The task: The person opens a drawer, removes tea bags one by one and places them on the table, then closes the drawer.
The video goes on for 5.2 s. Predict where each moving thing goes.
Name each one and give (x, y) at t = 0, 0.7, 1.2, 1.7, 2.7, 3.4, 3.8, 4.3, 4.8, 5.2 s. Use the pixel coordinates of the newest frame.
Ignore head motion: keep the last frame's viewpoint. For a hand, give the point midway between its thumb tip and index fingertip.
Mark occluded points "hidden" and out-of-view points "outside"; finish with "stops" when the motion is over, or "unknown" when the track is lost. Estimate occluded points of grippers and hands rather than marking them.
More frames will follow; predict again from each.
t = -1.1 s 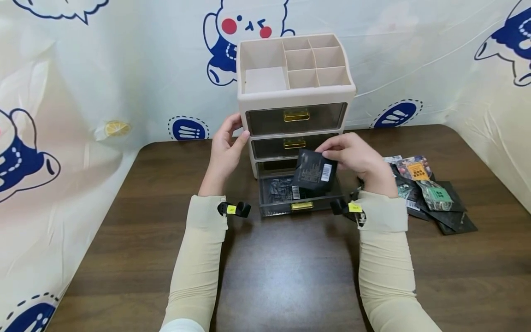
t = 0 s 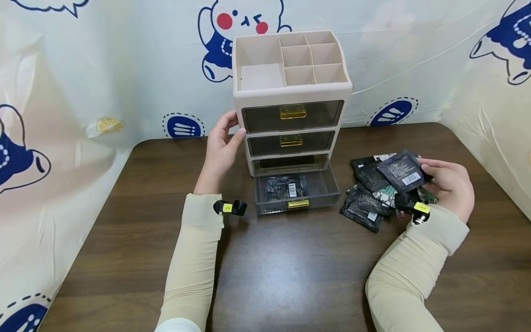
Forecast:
black tea bag with barcode: (403, 172) (392, 176) stops
black tea bag with barcode: (285, 187) (285, 187) (285, 187) (285, 187) (285, 187) (280, 188) (283, 186) (290, 176) (319, 159) (368, 151)
right hand: (411, 162) (379, 139) (312, 145) (280, 161) (273, 163) (269, 175) (274, 173) (287, 157) (320, 143) (372, 139)

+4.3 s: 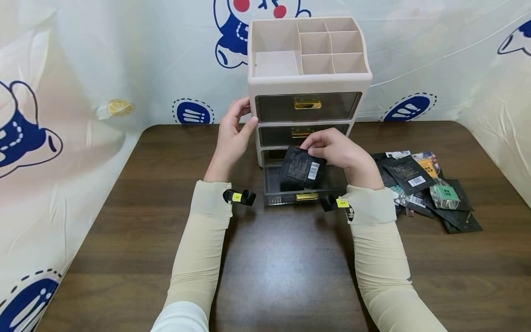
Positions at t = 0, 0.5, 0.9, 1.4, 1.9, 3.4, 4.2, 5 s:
black tea bag with barcode: (302, 169) (333, 153) (385, 148) (422, 155) (416, 164) (398, 176) stops
right hand: (299, 150) (334, 137) (390, 135) (432, 148) (428, 158) (288, 158) (285, 169) (285, 167)

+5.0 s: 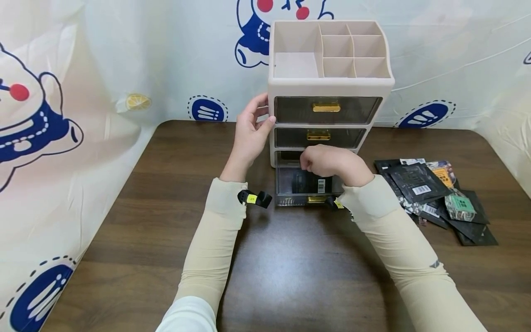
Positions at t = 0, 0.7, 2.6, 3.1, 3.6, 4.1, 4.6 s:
translucent gray drawer with gold handle: (315, 189) (315, 189) (315, 189) (315, 189) (315, 189) (317, 185) (313, 166)
black tea bag with barcode: (310, 182) (313, 179) hidden (433, 175) stops

